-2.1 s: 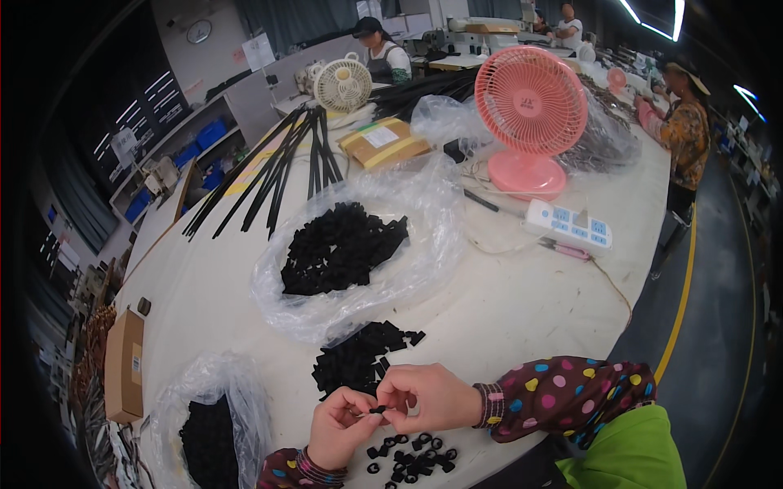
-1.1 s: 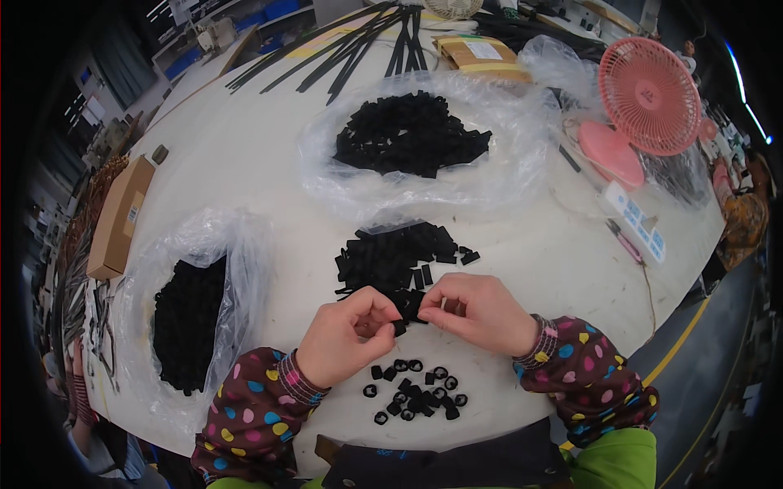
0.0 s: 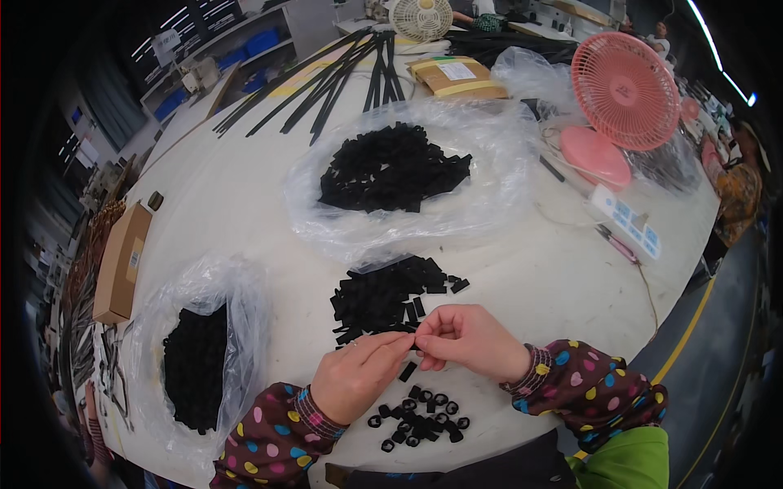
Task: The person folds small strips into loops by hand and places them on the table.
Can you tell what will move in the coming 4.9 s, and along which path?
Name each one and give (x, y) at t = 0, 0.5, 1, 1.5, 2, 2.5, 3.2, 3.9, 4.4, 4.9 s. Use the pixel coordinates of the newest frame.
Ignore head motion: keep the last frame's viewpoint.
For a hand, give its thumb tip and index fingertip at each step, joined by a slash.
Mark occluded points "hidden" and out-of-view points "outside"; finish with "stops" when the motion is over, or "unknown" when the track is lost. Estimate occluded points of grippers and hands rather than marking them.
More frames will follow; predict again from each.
small black fabric strip: (414, 344) (400, 355) (405, 375) (413, 362) (406, 362) (416, 393) (404, 366) (397, 361) hidden hidden
left hand: (399, 355)/(407, 338) (388, 355)/(386, 350) (401, 376)/(396, 361) (410, 376)/(409, 366) (397, 371)/(389, 360) (400, 391)/(407, 376) (398, 372)/(385, 365) (395, 366)/(386, 353) (405, 391)/(410, 383) (393, 362)/(395, 351)
right hand: (422, 340)/(423, 345) (413, 363)/(411, 350) (416, 388)/(423, 375) (425, 362)/(432, 353) (417, 367)/(418, 354) (425, 399)/(419, 388) (410, 379)/(419, 365) (411, 376)/(417, 367) (448, 307)/(453, 298) (447, 306)/(450, 299)

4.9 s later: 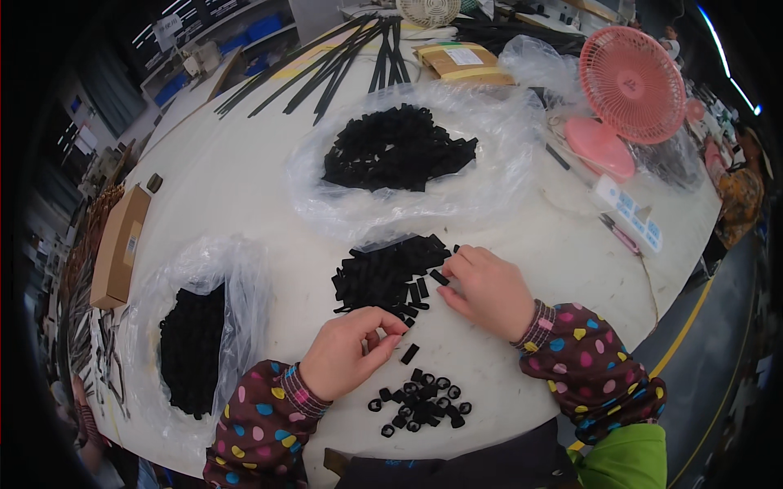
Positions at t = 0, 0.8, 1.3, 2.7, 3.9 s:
small black fabric strip: (439, 278) (408, 328) (405, 329) (411, 324) (414, 357)
left hand: (395, 341)/(397, 330) (402, 341)/(397, 309) (398, 334)/(399, 318) (399, 336)/(396, 325) (404, 361)/(401, 350)
right hand: (451, 286)/(455, 278) (421, 337)/(423, 325) (413, 338)/(418, 330) (420, 334)/(430, 323) (423, 367)/(421, 351)

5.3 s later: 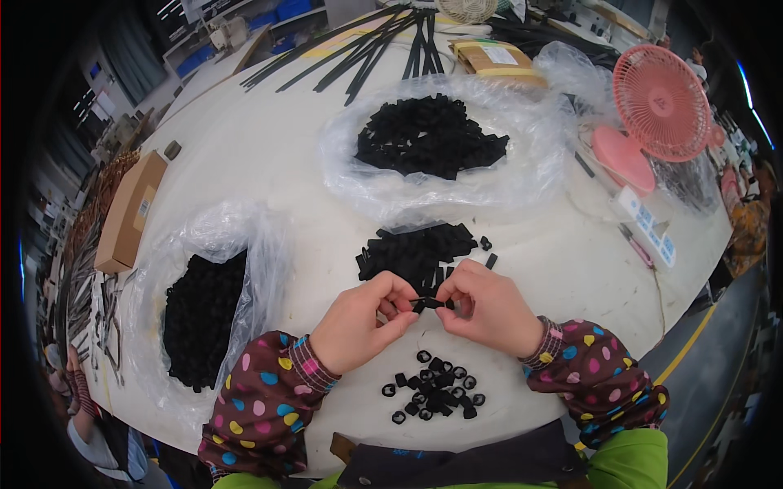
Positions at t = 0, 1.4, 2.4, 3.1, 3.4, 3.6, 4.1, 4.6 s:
small black fabric strip: (427, 303) (440, 334) (438, 326) (442, 340) (440, 327) (436, 315) stops
left hand: (414, 320)/(411, 309) (427, 324)/(428, 325) (420, 335)/(424, 323) (424, 342)/(428, 333) (432, 339)/(427, 326) (428, 320)/(421, 309) stops
right hand: (444, 313)/(450, 303) (448, 341)/(449, 338) (449, 328)/(442, 318) (445, 340)/(444, 335) (443, 335)/(442, 331) (439, 329)/(450, 313) (450, 313)/(441, 317) (441, 328)/(446, 316)

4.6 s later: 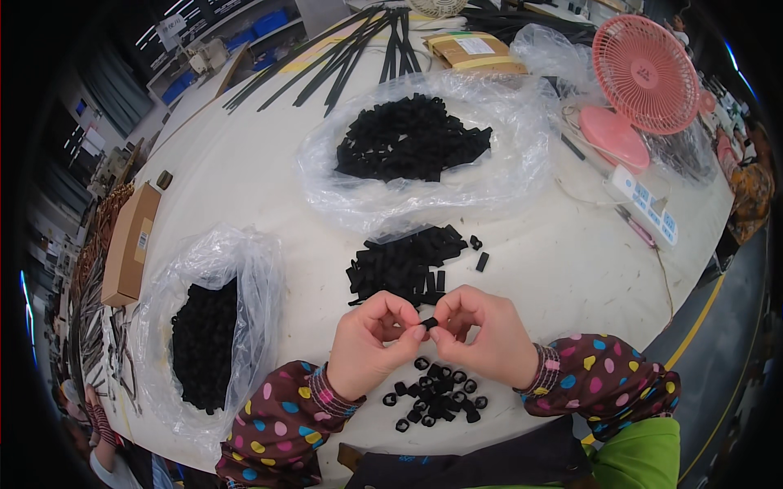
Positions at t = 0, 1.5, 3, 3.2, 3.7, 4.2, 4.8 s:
small black fabric strip: (429, 324) (428, 316) (472, 361) stops
small black fabric strip: (482, 262) (482, 262) (428, 323) (427, 322) (422, 327) (427, 333) (426, 346)
left hand: (421, 333)/(413, 321) (419, 327)/(411, 309) (408, 330)/(405, 319) (406, 328)/(403, 319) (406, 329)/(402, 319) (415, 338)/(414, 323) (418, 338)/(422, 340)
right hand: (434, 337)/(438, 324) (437, 317)/(438, 322) (431, 329)/(431, 326) (428, 329)/(428, 328) (425, 333)/(424, 332) (430, 338)/(429, 338) (432, 343)/(436, 346)

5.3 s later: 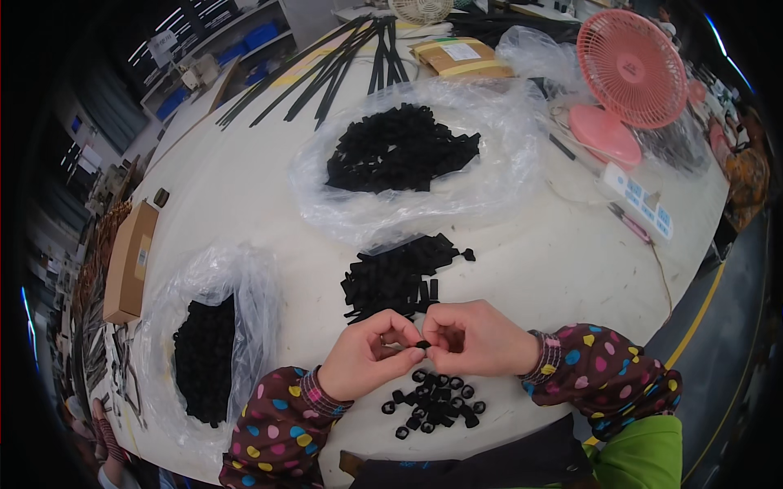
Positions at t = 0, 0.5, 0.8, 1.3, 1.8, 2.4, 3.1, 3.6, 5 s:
small black fabric strip: (423, 346) (424, 332) (416, 333) (420, 341) (420, 355) (420, 347) (406, 333) hidden (414, 323)
left hand: (418, 355)/(413, 341) (415, 345)/(414, 333) (407, 341)/(402, 330) (411, 344)/(409, 330) (401, 350)/(413, 350) (420, 356)/(404, 347) (397, 331)/(394, 324) (417, 353)/(419, 326) (411, 337)/(402, 316)
right hand: (430, 359)/(439, 349) (431, 342)/(440, 333) (431, 335)/(434, 330) (426, 348)/(427, 339) (435, 364)/(428, 349) (424, 359)/(425, 345) (417, 341)/(420, 332) (420, 338)/(420, 335) (425, 331)/(413, 320)

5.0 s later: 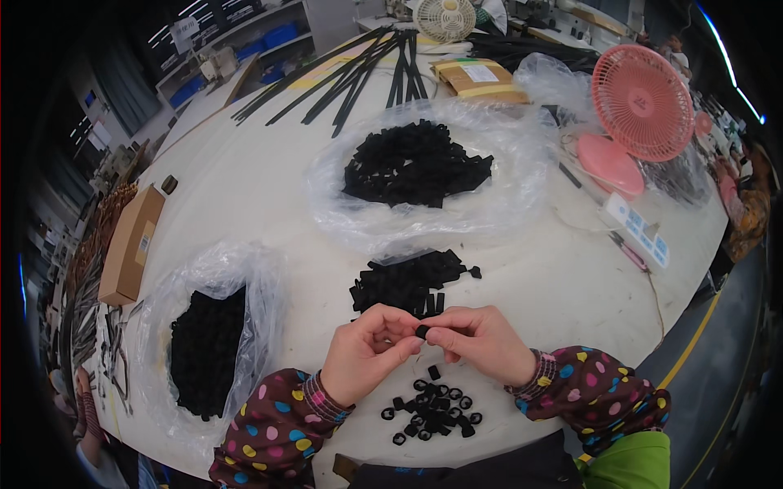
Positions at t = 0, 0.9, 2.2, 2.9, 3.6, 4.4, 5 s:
small black fabric strip: hidden (441, 313) (407, 339) (408, 346) (413, 352) (417, 348) (417, 343)
left hand: (416, 345)/(409, 324) (417, 351)/(417, 337) (405, 346)/(397, 339) (402, 351)/(396, 346) (412, 356)/(403, 341) (413, 361)/(410, 348) (417, 354)/(408, 342)
right hand: (430, 340)/(419, 329) (444, 326)/(443, 310) (421, 348)/(418, 339) (418, 355)/(418, 347) (422, 366)/(423, 357) (425, 354)/(430, 344) (432, 347)/(442, 341)

